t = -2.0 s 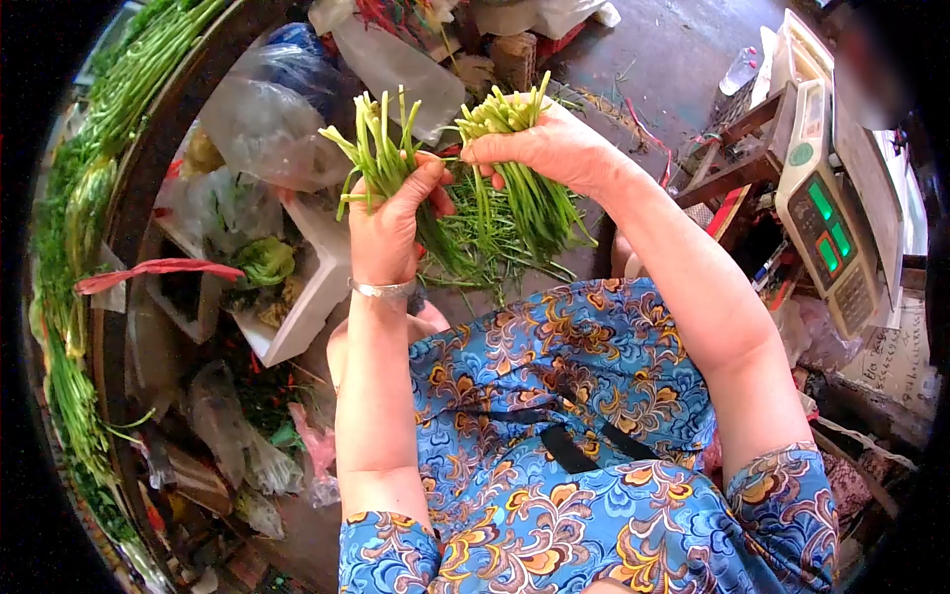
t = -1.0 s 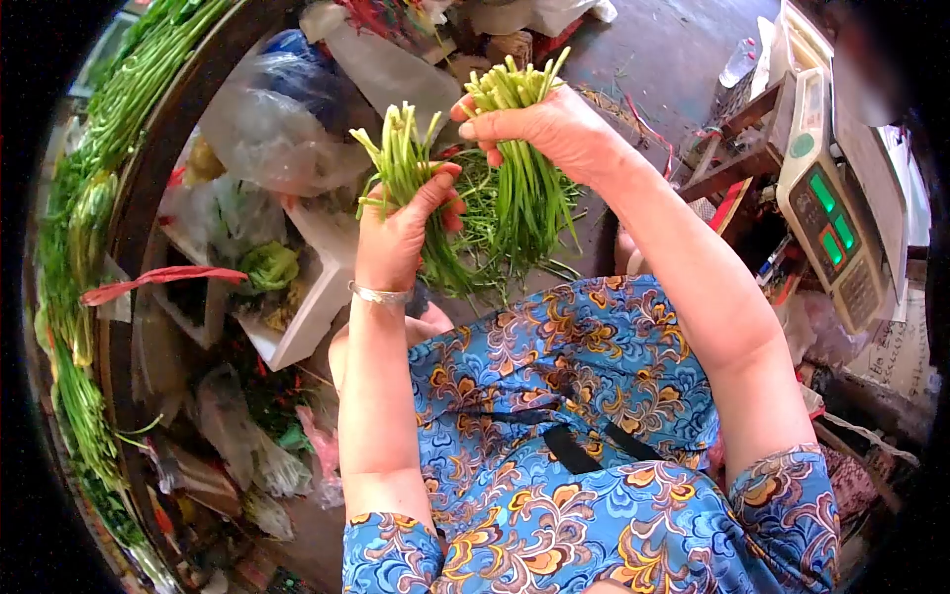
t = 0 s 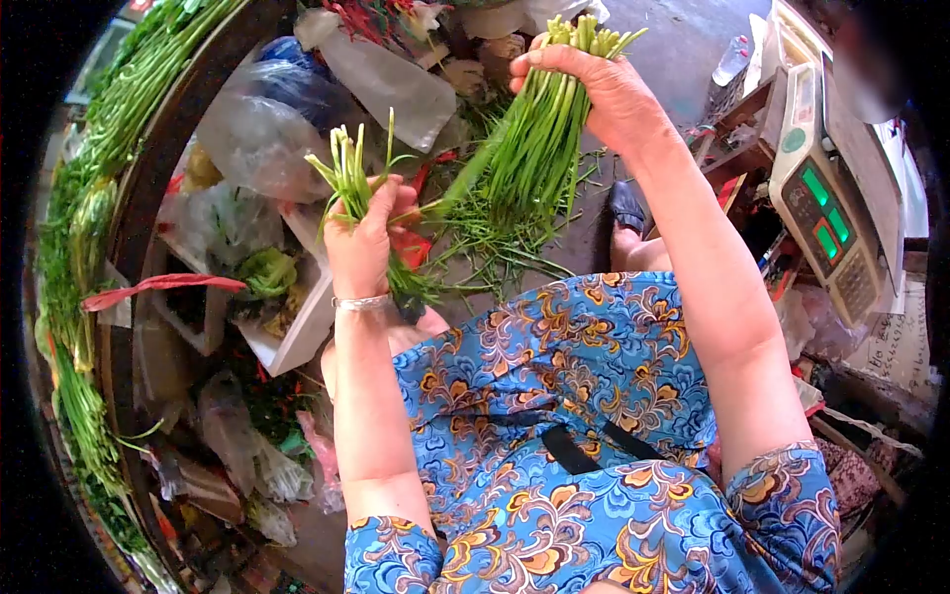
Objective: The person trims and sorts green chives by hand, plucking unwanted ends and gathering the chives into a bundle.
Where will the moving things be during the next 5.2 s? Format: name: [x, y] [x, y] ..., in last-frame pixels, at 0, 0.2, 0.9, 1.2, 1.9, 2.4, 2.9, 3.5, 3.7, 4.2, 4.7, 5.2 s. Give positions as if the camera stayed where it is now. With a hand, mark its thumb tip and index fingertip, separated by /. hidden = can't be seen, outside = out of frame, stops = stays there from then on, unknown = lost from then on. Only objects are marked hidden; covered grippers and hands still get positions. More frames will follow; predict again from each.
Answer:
large bunch of green chives: [546, 116] [542, 131] [555, 111] [555, 114] [504, 162] [532, 137] [507, 164] [509, 154] [524, 139] [531, 132] stops
small bunch of green chives: [361, 200] [374, 196] [356, 203] [360, 196] [406, 193] [393, 199] [404, 196] [380, 196] [363, 197] [377, 190] [408, 179] [426, 175]
left hand: [397, 183]/[398, 180] [412, 182]/[418, 177] [391, 189]/[392, 180] [384, 179]/[386, 169] [454, 186]/[462, 176] [427, 184]/[435, 164] [440, 183]/[450, 175] [423, 183]/[431, 173] [402, 183]/[410, 176] [428, 185]/[426, 178] [428, 188]/[425, 181] [468, 177]/[460, 174]
right hand: [539, 51]/[527, 56] [505, 80]/[508, 78] [547, 39]/[548, 43] [539, 50]/[539, 50] [457, 140]/[458, 139] [494, 82]/[489, 79] [460, 127]/[454, 124] [494, 84]/[478, 80] [520, 74]/[506, 65] [519, 60]/[518, 60] [535, 47]/[539, 48] [530, 49]/[531, 47]

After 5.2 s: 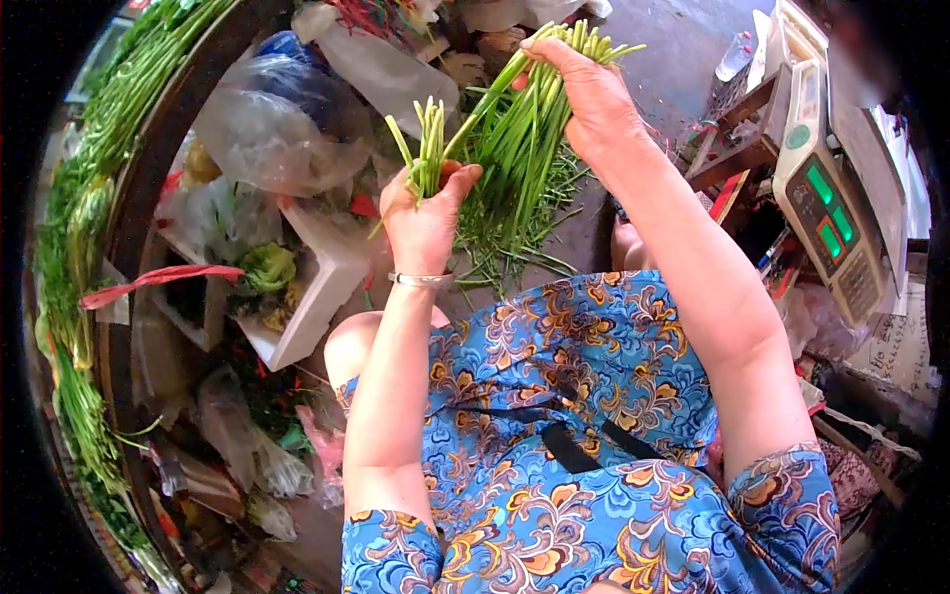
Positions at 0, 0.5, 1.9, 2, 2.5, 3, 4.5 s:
large bunch of green chives: [531, 126] [553, 115] [512, 152] [510, 155] [502, 161] [507, 148] [508, 159]
small bunch of green chives: [426, 171] [374, 176] [402, 185] [410, 181] [411, 173] [392, 177] [426, 184]
left hand: [469, 173]/[460, 169] [410, 173]/[402, 174] [442, 177]/[440, 155] [439, 179]/[442, 153] [436, 161]/[440, 147] [431, 168]/[430, 159] [447, 171]/[469, 185]
right hand: [532, 43]/[532, 41] [567, 28]/[570, 28] [471, 114]/[477, 107] [461, 127]/[468, 113] [463, 116]/[469, 117] [484, 90]/[484, 84] [466, 121]/[462, 115]

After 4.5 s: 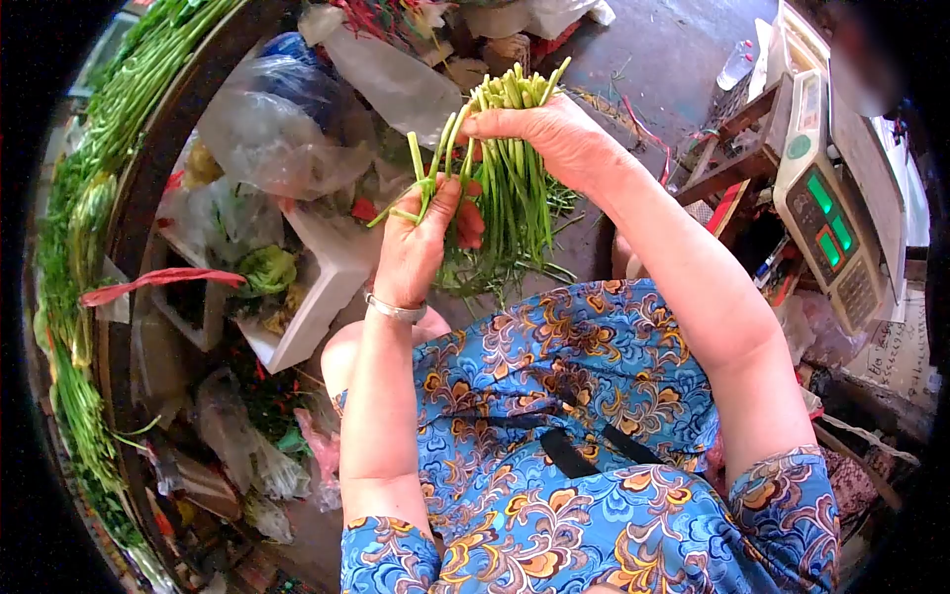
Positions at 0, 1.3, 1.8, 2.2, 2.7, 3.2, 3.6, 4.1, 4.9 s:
large bunch of green chives: [512, 166] [569, 118] [563, 130] [520, 168] [539, 146] [495, 198] [495, 203] [601, 121] [567, 116]
left hand: [451, 178]/[472, 191] [398, 182]/[414, 192] [391, 192]/[393, 150] [462, 183]/[469, 163] [430, 190]/[426, 186] [453, 204]/[459, 184] [463, 214]/[473, 189] [400, 200]/[410, 192] [553, 229]/[565, 219]
right hand: [471, 128]/[467, 122] [593, 38]/[591, 31] [548, 74]/[555, 59] [479, 129]/[483, 116] [517, 94]/[523, 81] [447, 197]/[442, 170] [447, 199]/[453, 178] [641, 31]/[637, 28] [576, 46]/[575, 45]

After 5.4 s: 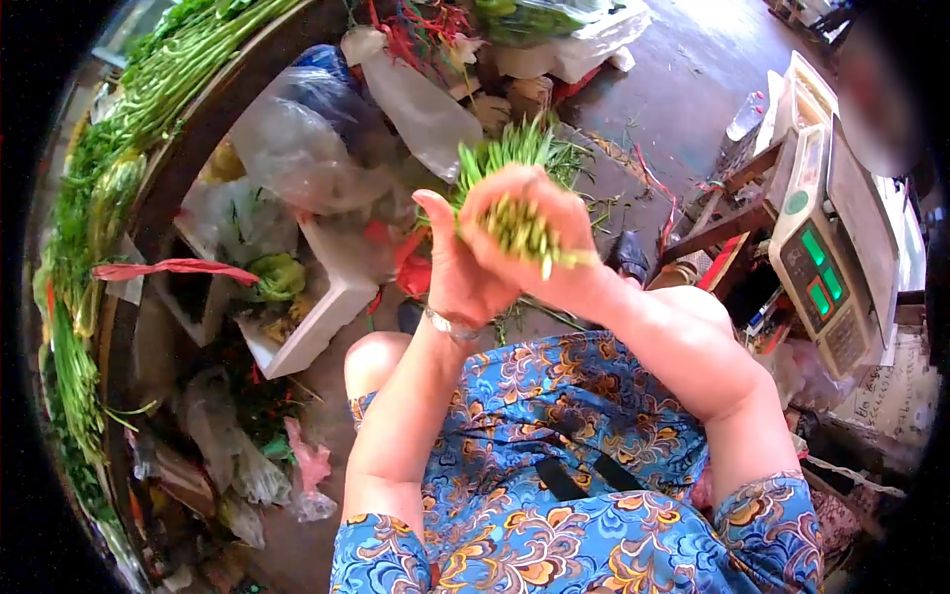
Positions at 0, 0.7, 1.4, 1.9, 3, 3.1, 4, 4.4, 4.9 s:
large bunch of green chives: [512, 190] [428, 189] [540, 156] [522, 154] [455, 180] [443, 178] [422, 184] [435, 187] [439, 191]
left hand: [410, 195]/[534, 172] [456, 241]/[489, 238] [528, 248]/[487, 172] [530, 270]/[484, 194] [498, 269]/[499, 237] [490, 264]/[481, 242] [463, 250]/[454, 239] [465, 266]/[461, 249] [466, 269]/[463, 257]
right hand: [481, 216]/[486, 202] [493, 368]/[448, 342] [494, 212]/[492, 188] [482, 223]/[489, 186] [484, 235]/[472, 200] [488, 226]/[475, 197] [530, 209]/[540, 211] [536, 155]/[536, 124] [546, 150]/[547, 146]

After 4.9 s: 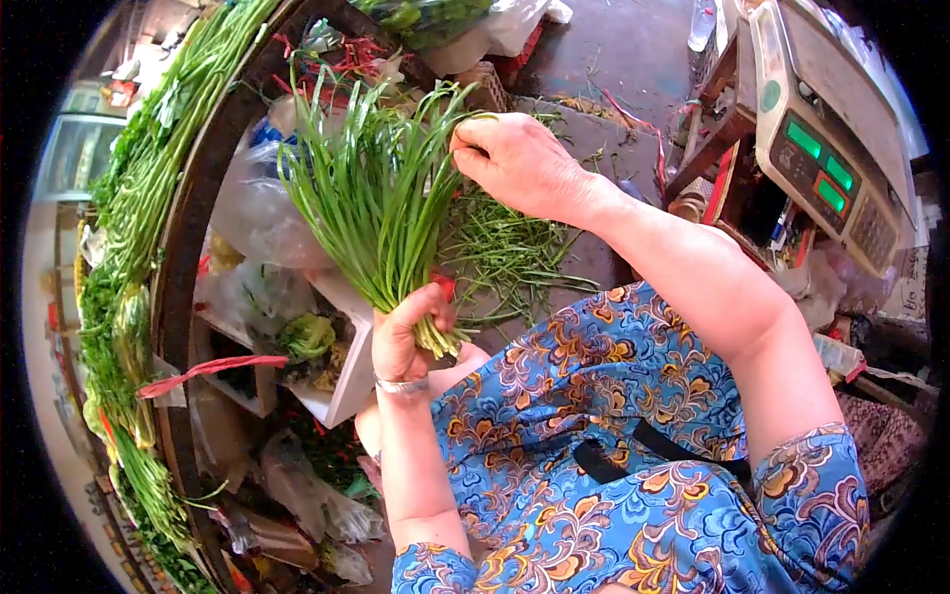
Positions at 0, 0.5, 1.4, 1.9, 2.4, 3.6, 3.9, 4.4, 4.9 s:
large bunch of green chives: [384, 230] [375, 232] [386, 235] [384, 237] [377, 227] [330, 245] [331, 244] [343, 233] [352, 227]
left hand: [434, 292]/[430, 281] [422, 292]/[420, 306] [434, 299]/[430, 282] [431, 302]/[427, 307] [428, 298]/[422, 286] [387, 297]/[374, 287] [398, 310]/[379, 288] [405, 312]/[394, 292] [411, 316]/[396, 296]
right hand: [460, 154]/[464, 147] [471, 157]/[476, 144] [470, 138]/[476, 130] [487, 93]/[485, 91] [490, 124]/[493, 117] [506, 128]/[508, 119] [519, 88]/[522, 86] [501, 86]/[498, 68] [496, 116]/[486, 104]

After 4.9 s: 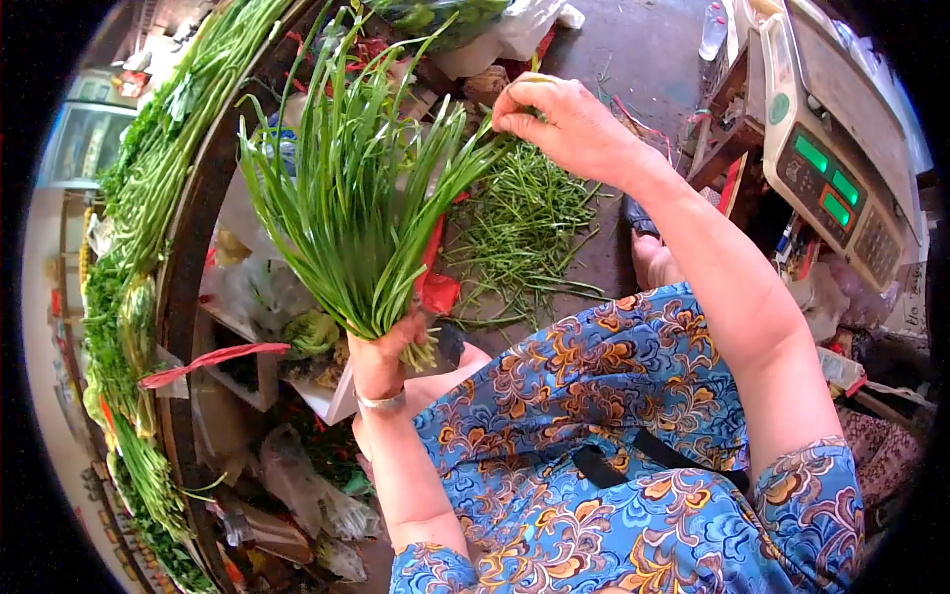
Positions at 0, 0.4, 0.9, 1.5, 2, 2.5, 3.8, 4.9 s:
large bunch of green chives: [361, 227] [363, 228] [362, 229] [371, 228] [362, 229] [361, 228] [410, 228] [393, 234]
left hand: [416, 317]/[402, 296] [418, 323]/[401, 296] [419, 326]/[400, 297] [420, 324]/[406, 293] [414, 323]/[399, 297] [416, 318]/[400, 293] [454, 309]/[445, 282] [442, 301]/[433, 281]
right hand: [506, 123]/[496, 110] [514, 96]/[500, 93] [510, 125]/[490, 115] [513, 129]/[511, 129] [514, 122]/[487, 109] [511, 129]/[502, 129] [462, 155]/[452, 142] [462, 198]/[474, 186]

